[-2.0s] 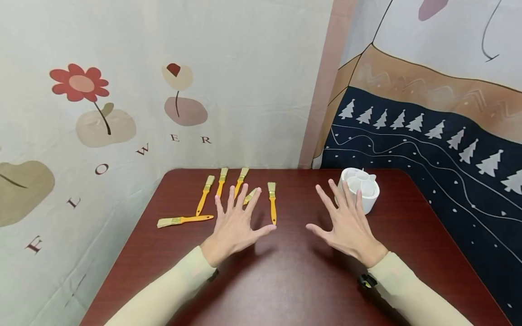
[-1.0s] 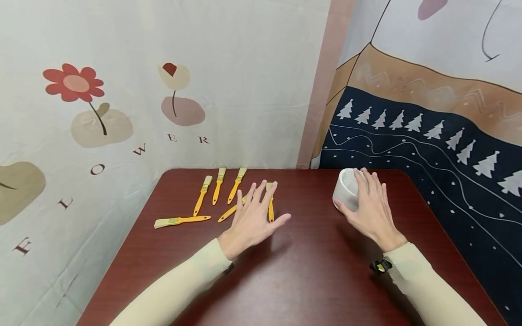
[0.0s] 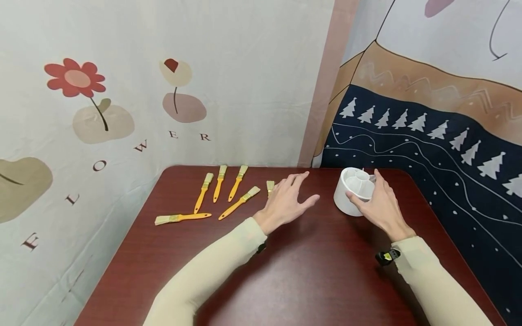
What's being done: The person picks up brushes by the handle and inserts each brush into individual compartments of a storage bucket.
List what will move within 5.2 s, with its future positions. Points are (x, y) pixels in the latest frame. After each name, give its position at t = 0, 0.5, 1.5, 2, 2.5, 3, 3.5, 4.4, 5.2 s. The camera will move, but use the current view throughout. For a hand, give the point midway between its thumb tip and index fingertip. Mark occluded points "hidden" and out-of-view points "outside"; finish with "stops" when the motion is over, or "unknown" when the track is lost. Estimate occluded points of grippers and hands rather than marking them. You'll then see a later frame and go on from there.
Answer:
white round compartment bucket: (354, 191) (348, 192) (334, 196) (327, 199) (318, 203) (311, 209) (306, 210) stops
left hand: (306, 185) (311, 182) (323, 182) (316, 186) (306, 191) (298, 197) (293, 198) (271, 190) (268, 203)
right hand: (357, 181) (351, 182) (336, 187) (328, 192) (319, 196) (313, 201) (306, 205) stops

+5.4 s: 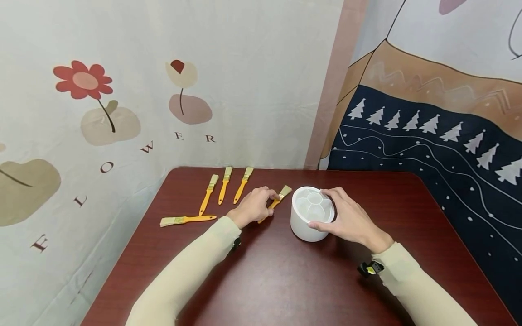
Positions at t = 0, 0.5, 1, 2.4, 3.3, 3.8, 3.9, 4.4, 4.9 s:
yellow-handled paint brush: (276, 202) (277, 201) (279, 200) (279, 181) (285, 177) (289, 176) (290, 177) (293, 183) (294, 190)
left hand: (269, 205) (270, 202) (274, 200) (274, 182) (279, 173) (283, 173) (283, 173) (287, 179) (287, 188)

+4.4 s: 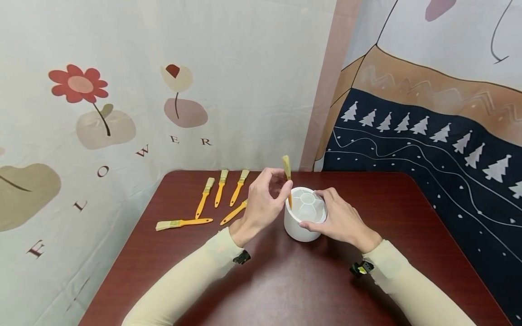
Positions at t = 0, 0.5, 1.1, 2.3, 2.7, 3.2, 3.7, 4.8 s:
yellow-handled paint brush: (289, 183) (290, 190) (289, 195) (284, 196) stops
yellow-handled paint brush: (235, 212) (235, 212) (235, 212) (235, 212) (235, 212) (235, 203) (240, 202) (243, 200)
left hand: (282, 180) (283, 189) (283, 195) (275, 200) (252, 197) (239, 200) (240, 201) (241, 204)

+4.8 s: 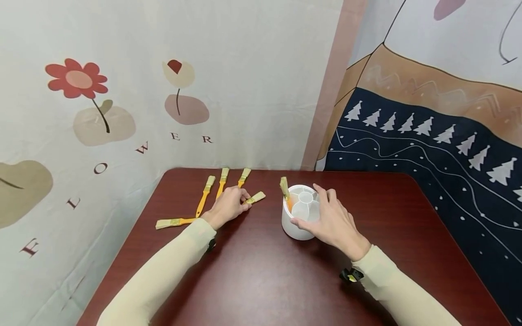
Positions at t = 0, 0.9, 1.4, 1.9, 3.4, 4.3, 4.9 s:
yellow-handled paint brush: (248, 202) (250, 202) (251, 201) (253, 195) (257, 185) (269, 188) (274, 188)
left hand: (242, 203) (243, 203) (243, 202) (245, 196) (250, 187) (259, 186) (266, 185)

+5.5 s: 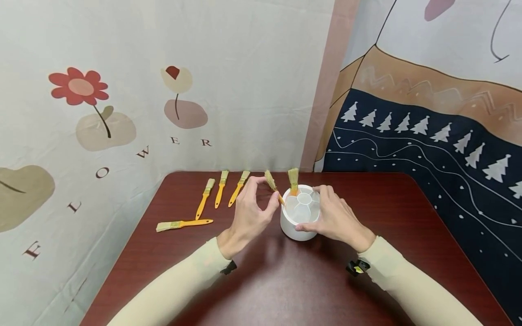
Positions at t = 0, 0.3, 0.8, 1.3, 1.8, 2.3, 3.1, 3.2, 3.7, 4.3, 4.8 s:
yellow-handled paint brush: (275, 189) (283, 195) (283, 201) (281, 201) (278, 199) (280, 200) (284, 192) stops
left hand: (268, 189) (273, 194) (274, 199) (275, 200) (275, 199) (276, 198) (268, 196) (265, 196) (248, 191) (238, 187) (240, 190)

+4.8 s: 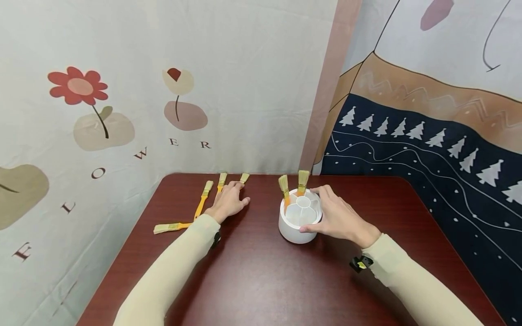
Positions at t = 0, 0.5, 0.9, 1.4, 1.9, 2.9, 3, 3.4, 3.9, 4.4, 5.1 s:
yellow-handled paint brush: (242, 184) (243, 188) (248, 193) (257, 197) (256, 196) (257, 197) (257, 197) (256, 197) (258, 195) (260, 191) (264, 191)
left hand: (238, 192) (240, 194) (245, 197) (250, 200) (252, 197) (253, 197) (252, 197) (252, 197) (252, 196) (254, 191) (256, 189)

